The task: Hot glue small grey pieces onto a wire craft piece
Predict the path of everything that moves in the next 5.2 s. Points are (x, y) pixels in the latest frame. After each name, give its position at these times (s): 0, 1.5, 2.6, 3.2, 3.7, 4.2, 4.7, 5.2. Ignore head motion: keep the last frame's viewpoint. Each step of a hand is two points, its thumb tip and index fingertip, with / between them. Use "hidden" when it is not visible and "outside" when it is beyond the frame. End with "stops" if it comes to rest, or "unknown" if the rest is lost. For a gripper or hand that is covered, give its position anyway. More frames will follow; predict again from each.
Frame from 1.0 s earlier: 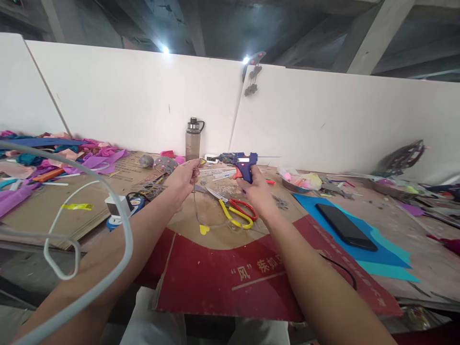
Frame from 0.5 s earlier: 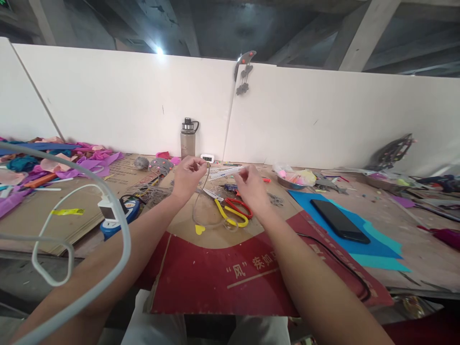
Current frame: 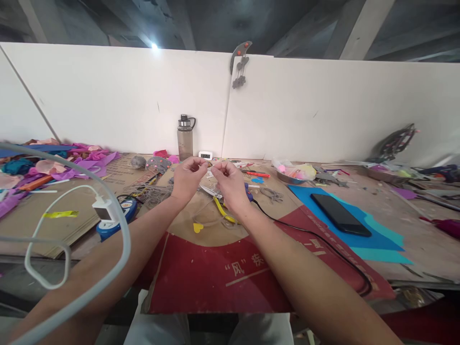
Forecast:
blue hot glue gun: (248, 193) (248, 193) (248, 193) (248, 193) (248, 193) (236, 186) (248, 155) (227, 163)
wire craft piece with grey cord: (211, 166) (216, 171) (217, 173) (176, 155) (184, 157) (197, 162) stops
left hand: (207, 164)/(207, 165) (217, 170)/(214, 175) (219, 171)/(216, 174) (176, 153)/(175, 155) (185, 152)/(185, 156) (196, 155)/(195, 161) stops
right hand: (212, 168)/(215, 170) (219, 172)/(219, 176) (222, 171)/(220, 174) (208, 181)/(202, 188) (214, 257)/(216, 268) (239, 192)/(242, 194) (246, 166)/(244, 169) (226, 174)/(222, 171)

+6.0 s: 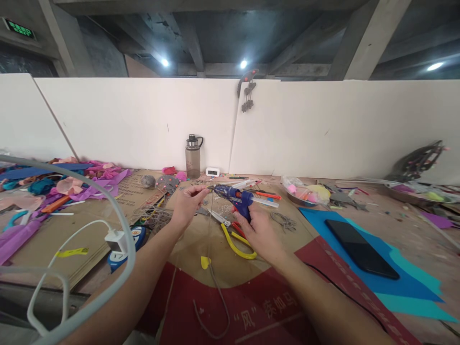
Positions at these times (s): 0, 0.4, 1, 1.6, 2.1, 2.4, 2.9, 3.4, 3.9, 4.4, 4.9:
blue hot glue gun: (239, 198) (238, 198) (238, 198) (239, 199) (239, 199) (244, 195) (249, 209) (256, 217) stops
wire craft piece with grey cord: (211, 193) (212, 193) (213, 192) (212, 193) (212, 192) (209, 191) (212, 193) (214, 197) stops
left hand: (209, 190)/(209, 190) (209, 189)/(208, 190) (210, 189)/(209, 190) (210, 189)/(208, 191) (210, 189)/(208, 193) (208, 187)/(205, 192) (211, 190)/(209, 192) (214, 193)/(212, 194) (218, 195)/(217, 194) stops
right hand: (237, 211)/(233, 206) (238, 211)/(235, 206) (237, 212)/(234, 203) (237, 211)/(234, 204) (237, 212)/(235, 204) (239, 208)/(239, 207) (251, 204)/(260, 208) (217, 198)/(220, 195) (223, 197)/(222, 199) (223, 197)/(223, 201) (219, 196)/(219, 195)

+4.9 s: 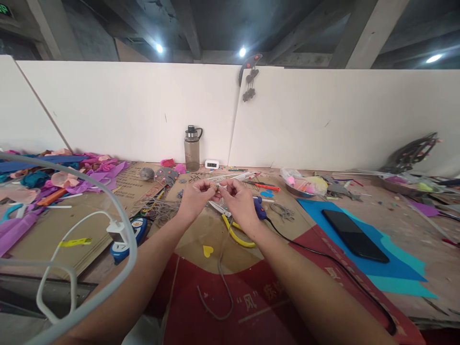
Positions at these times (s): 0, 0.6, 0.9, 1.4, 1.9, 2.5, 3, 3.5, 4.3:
blue hot glue gun: (259, 206) (259, 206) (259, 206) (259, 206) (259, 206) (255, 197) (253, 193) (232, 177) (230, 180)
wire craft piece with grey cord: (218, 188) (221, 190) (220, 193) (217, 192) (211, 186) (191, 175) (199, 175) (199, 176) (203, 177)
left hand: (219, 187)/(217, 189) (220, 187)/(222, 190) (216, 195)/(219, 196) (217, 187)/(215, 190) (209, 180)/(207, 183) (189, 170)/(187, 172) (198, 171)/(198, 173) (200, 173)/(198, 175) (203, 173)/(202, 174)
right hand: (221, 187)/(221, 186) (225, 189)/(223, 192) (225, 193)/(223, 195) (222, 194)/(221, 196) (219, 195)/(216, 199) (232, 200)/(238, 212) (252, 199)/(255, 200) (230, 193)/(229, 186) (229, 195)/(226, 188)

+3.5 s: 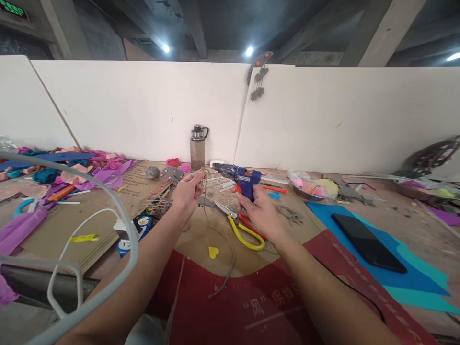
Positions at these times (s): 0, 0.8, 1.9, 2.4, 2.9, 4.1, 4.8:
blue hot glue gun: (241, 177) (238, 180) (239, 181) (257, 195) (271, 211) stops
wire craft piece with grey cord: (206, 175) (210, 176) (208, 175) (209, 177) (220, 182) (228, 183) (227, 184)
left hand: (207, 172)/(205, 174) (210, 172)/(208, 174) (207, 171)/(205, 173) (211, 174)/(206, 175) (221, 182)/(219, 179) (225, 181)/(225, 180) (226, 182)/(224, 184)
right hand: (238, 193)/(236, 186) (236, 195)/(233, 188) (236, 195)/(235, 191) (253, 198)/(262, 200) (222, 189)/(229, 183) (232, 183)/(229, 186) (232, 183)/(230, 187)

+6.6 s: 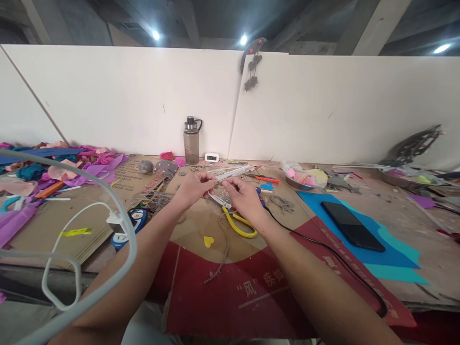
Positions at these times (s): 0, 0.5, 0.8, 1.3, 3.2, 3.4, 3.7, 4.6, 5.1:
blue hot glue gun: (260, 197) hidden hidden hidden (244, 164) (236, 170) (233, 172) stops
wire craft piece with grey cord: (219, 182) (221, 187) (220, 185) (195, 174) (204, 170) stops
left hand: (218, 182)/(218, 186) (223, 183)/(222, 188) (220, 186)/(218, 188) (193, 171)/(192, 174) (205, 166)/(202, 166) stops
right hand: (223, 182)/(220, 186) (225, 184)/(225, 189) (224, 185)/(223, 189) (233, 180)/(230, 187) (237, 179)/(237, 171) (231, 183)/(230, 176) stops

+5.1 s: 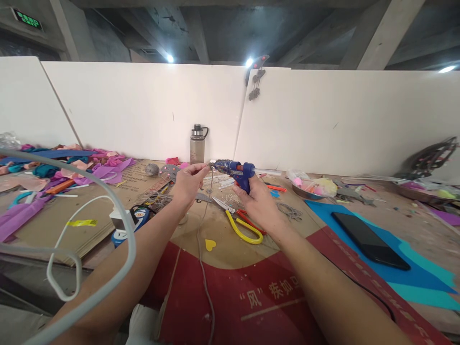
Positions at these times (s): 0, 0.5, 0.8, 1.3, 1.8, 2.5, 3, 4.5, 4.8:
blue hot glue gun: (238, 172) (238, 172) (238, 172) (238, 172) (236, 172) (257, 180) (268, 199) (268, 199) hidden
wire craft piece with grey cord: (211, 170) (211, 170) (212, 170) (211, 170) (212, 171) (210, 171) (224, 177) (228, 190) (227, 188)
left hand: (211, 166)/(210, 167) (211, 166)/(210, 167) (211, 167)/(210, 167) (211, 167)/(209, 168) (212, 167)/(210, 169) (211, 167)/(209, 168) (221, 175)/(221, 175) (225, 191)/(228, 192) (224, 189)/(224, 193)
right hand: (236, 185)/(234, 178) (236, 185)/(235, 180) (236, 185)/(235, 180) (237, 186)/(235, 179) (236, 186)/(234, 179) (249, 185)/(253, 188) (227, 183)/(231, 176) (233, 186)/(232, 193) (232, 188)/(229, 188)

